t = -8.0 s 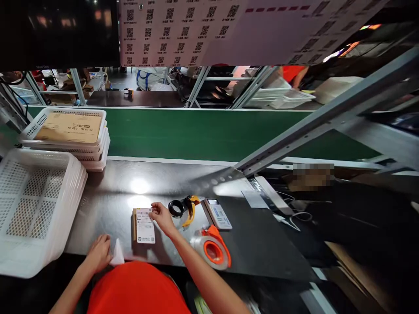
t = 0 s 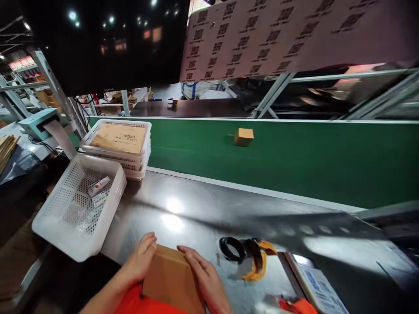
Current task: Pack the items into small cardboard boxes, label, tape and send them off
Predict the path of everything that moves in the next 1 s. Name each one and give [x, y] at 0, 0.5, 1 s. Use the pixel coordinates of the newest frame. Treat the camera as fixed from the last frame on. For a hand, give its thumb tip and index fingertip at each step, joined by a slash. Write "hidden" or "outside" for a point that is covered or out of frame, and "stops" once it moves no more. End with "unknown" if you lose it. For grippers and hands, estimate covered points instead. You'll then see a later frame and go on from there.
small cardboard box: [172, 279] [161, 259] [166, 261]
left hand: [154, 240]/[159, 236] [147, 253]/[151, 240] [153, 255]/[157, 242]

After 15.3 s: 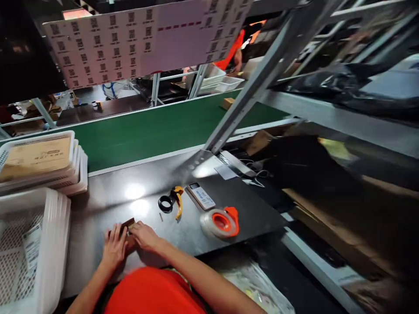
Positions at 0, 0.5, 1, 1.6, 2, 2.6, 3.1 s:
small cardboard box: [128, 232] [129, 240] [130, 247] [115, 249] [117, 249] [120, 250] [122, 249]
orange tape dispenser: [221, 222] [222, 222] [168, 238] [133, 246] [130, 249] stops
left hand: [124, 238]/[126, 227] [118, 249]/[124, 238] [123, 256]/[125, 238] [117, 242]/[126, 249] [120, 241]/[124, 250] [109, 246]/[114, 248] [111, 246]/[112, 244]
right hand: [131, 235]/[129, 233] [217, 218]/[224, 216] [177, 245]/[171, 231] [151, 251]/[132, 244] [147, 257]/[129, 244] [142, 252]/[129, 244] [143, 252]/[128, 244]

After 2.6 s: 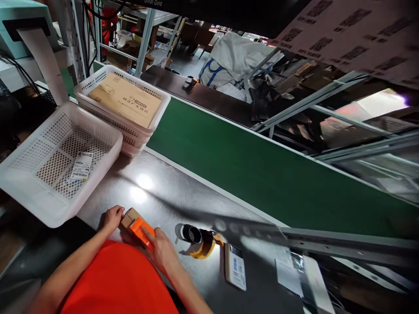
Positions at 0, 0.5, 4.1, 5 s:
small cardboard box: [132, 222] [132, 221] [117, 232] [117, 232]
orange tape dispenser: [143, 233] [142, 231] outside outside
white shipping label: [81, 167] [81, 167] [157, 242] [150, 250]
left hand: [123, 208]/[125, 213] [124, 209]/[125, 208] [166, 239]/[156, 230] [155, 242]/[151, 242]
right hand: [151, 245]/[142, 226] [151, 245]/[141, 226] [164, 245]/[162, 234] unknown

